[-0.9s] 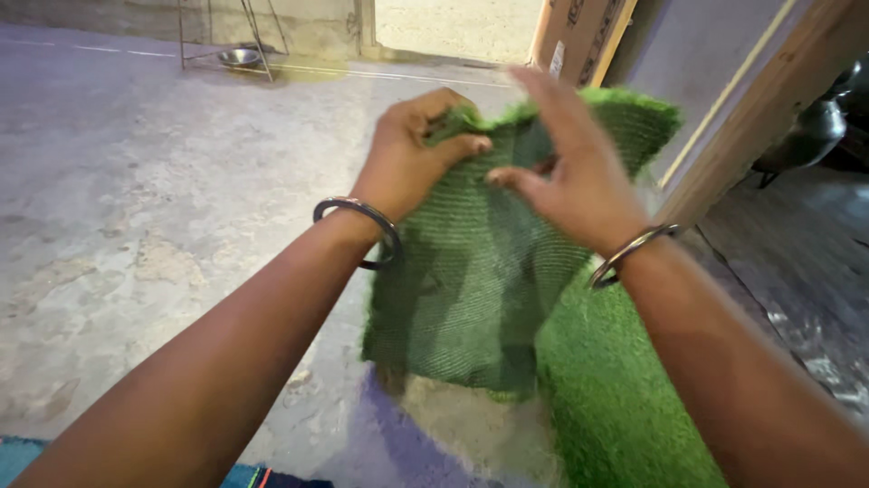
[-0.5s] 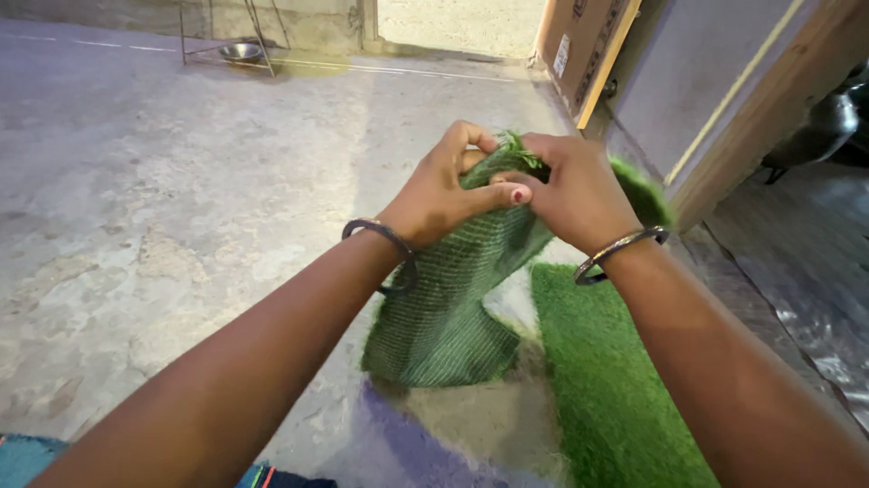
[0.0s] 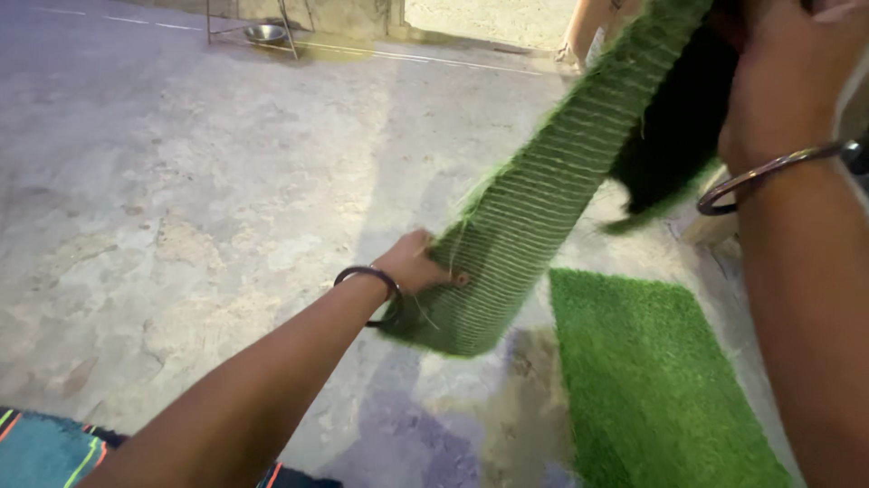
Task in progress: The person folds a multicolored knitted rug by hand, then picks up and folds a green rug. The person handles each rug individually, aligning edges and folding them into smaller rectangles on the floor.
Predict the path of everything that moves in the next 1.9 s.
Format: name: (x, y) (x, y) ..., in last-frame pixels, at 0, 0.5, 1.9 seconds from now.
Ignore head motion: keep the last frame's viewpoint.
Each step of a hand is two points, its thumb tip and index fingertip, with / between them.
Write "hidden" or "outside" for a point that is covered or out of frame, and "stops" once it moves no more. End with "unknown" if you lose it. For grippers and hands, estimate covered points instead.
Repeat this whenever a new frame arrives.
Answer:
green artificial grass rug: (557, 190) (554, 199) outside
left hand: (459, 278)/(448, 263) (336, 168)/(332, 169) outside
right hand: (715, 11)/(725, 25) (656, 58)/(654, 56) outside

